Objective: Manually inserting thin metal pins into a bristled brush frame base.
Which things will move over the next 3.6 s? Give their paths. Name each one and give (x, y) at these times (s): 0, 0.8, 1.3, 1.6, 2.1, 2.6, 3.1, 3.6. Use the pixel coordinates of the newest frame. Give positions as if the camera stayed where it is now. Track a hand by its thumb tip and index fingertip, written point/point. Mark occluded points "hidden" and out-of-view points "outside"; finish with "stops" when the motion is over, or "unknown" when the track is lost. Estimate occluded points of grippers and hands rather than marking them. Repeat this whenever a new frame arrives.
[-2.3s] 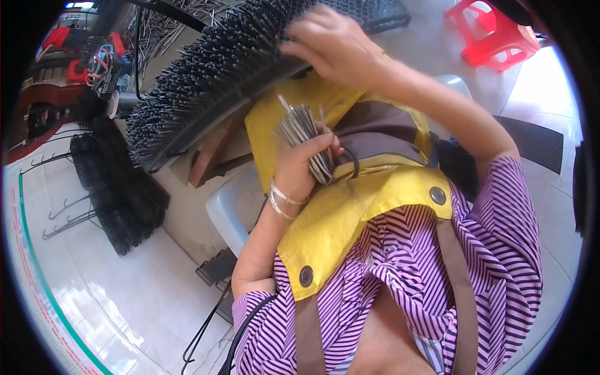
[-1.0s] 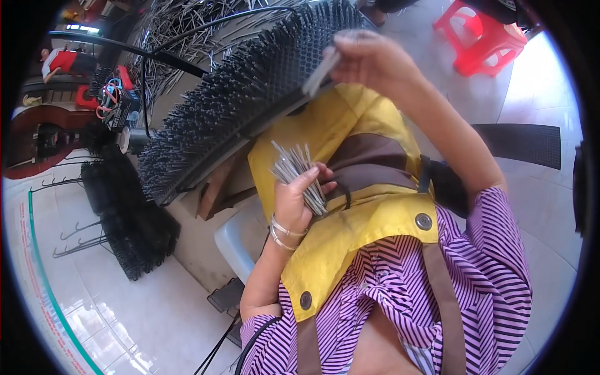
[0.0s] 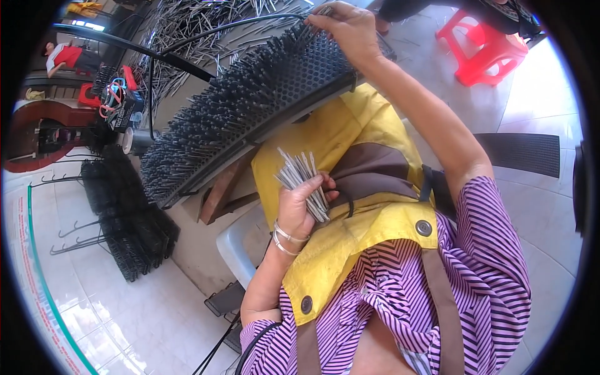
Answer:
small bunch of metal pins: (309, 31) (295, 37) hidden hidden hidden hidden hidden hidden
left hand: (318, 178)/(321, 174) (318, 178)/(322, 176) (319, 178)/(323, 175) (318, 176)/(323, 174) (331, 181)/(332, 169) (329, 176)/(330, 168) (327, 180)/(329, 169) (319, 175)/(320, 164)
right hand: (314, 17)/(317, 19) (296, 29)/(296, 25) (274, 34)/(277, 31) (287, 32)/(289, 29) (316, 170)/(315, 167) (319, 156)/(318, 156) (323, 166)/(321, 170) (315, 161)/(312, 164)

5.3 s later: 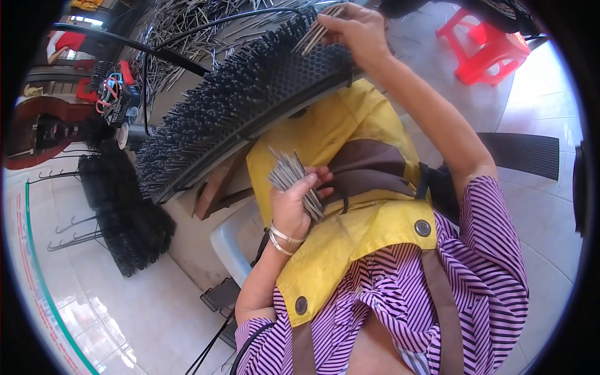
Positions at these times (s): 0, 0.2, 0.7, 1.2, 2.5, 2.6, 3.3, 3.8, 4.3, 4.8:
right hand: (319, 17)/(320, 15) (314, 18)/(316, 16) (307, 20)/(307, 16) (309, 28)/(311, 24) (280, 29)/(280, 27) (281, 30)/(280, 26) (271, 31)/(271, 27) (289, 5)/(293, 3) (295, 47)/(300, 40) (286, 34)/(290, 25)

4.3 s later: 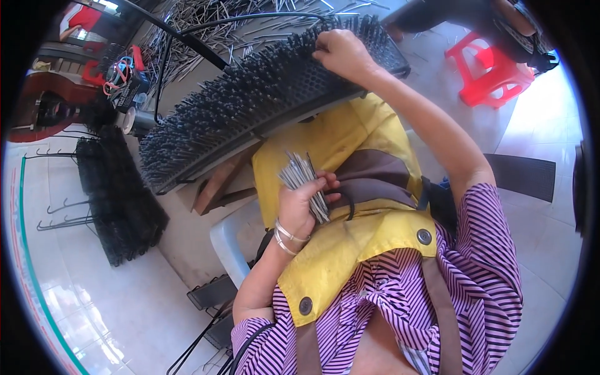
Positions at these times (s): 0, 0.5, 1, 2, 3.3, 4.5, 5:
small bunch of metal pins: hidden hidden hidden hidden hidden (334, 33) (312, 39)
right hand: (314, 53)/(319, 47) (309, 38)/(313, 31) (318, 39)/(322, 36) (337, 33)/(346, 40) (321, 145)/(327, 135) (334, 29)/(339, 20) (312, 39)/(316, 30)

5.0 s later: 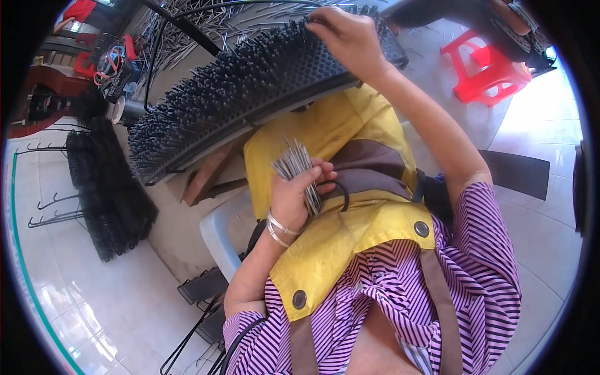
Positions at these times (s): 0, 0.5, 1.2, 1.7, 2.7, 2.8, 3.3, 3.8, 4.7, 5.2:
small bunch of metal pins: hidden hidden hidden (328, 153) (316, 32) (315, 32) hidden hidden hidden hidden
small bunch of metal pins: hidden hidden hidden hidden hidden hidden hidden hidden (327, 147) (332, 108)
right hand: (311, 25)/(315, 17) (301, 25)/(308, 23) (307, 158)/(307, 157) (327, 135)/(329, 141) (315, 27)/(315, 21) (315, 25)/(314, 18) (296, 29)/(294, 25) (311, 67)/(328, 63) (325, 120)/(326, 131) (352, 80)/(348, 87)

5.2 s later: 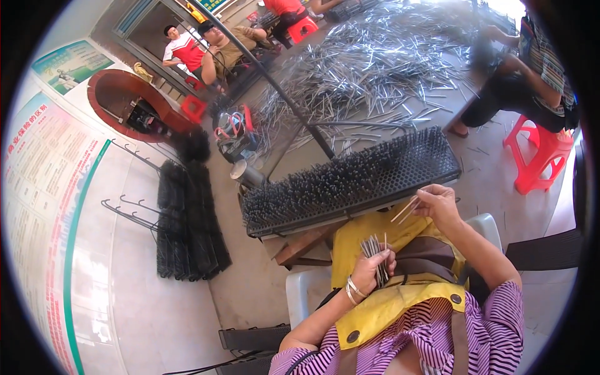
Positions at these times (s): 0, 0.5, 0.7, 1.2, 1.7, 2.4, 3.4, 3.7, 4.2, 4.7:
small bunch of metal pins: (406, 210) (407, 208) (408, 207) (407, 214) (406, 220) (405, 221) (410, 204) (417, 167) (397, 157) hidden
right hand: (421, 189)/(419, 194) (422, 189)/(419, 193) (424, 187)/(421, 191) (420, 193)/(418, 198) (416, 198)/(414, 203) (415, 201)/(413, 206) (429, 179)/(423, 184) (431, 151)/(426, 152) (399, 148)/(398, 146) (383, 146)/(388, 143)

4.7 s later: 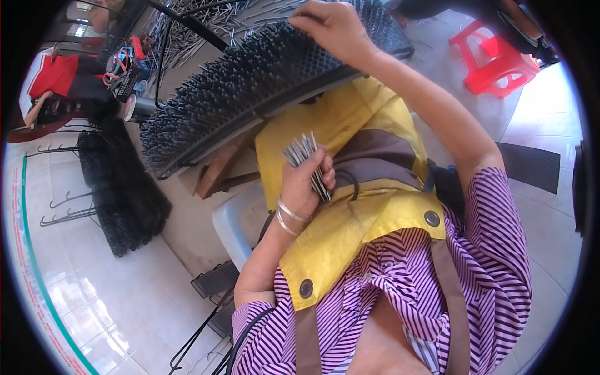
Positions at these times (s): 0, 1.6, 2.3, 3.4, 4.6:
small bunch of metal pins: hidden (331, 139) (335, 34) (327, 43) hidden
right hand: (295, 19)/(301, 16) (328, 124)/(328, 125) (344, 18)/(343, 17) (323, 46)/(321, 37) (332, 35)/(328, 26)

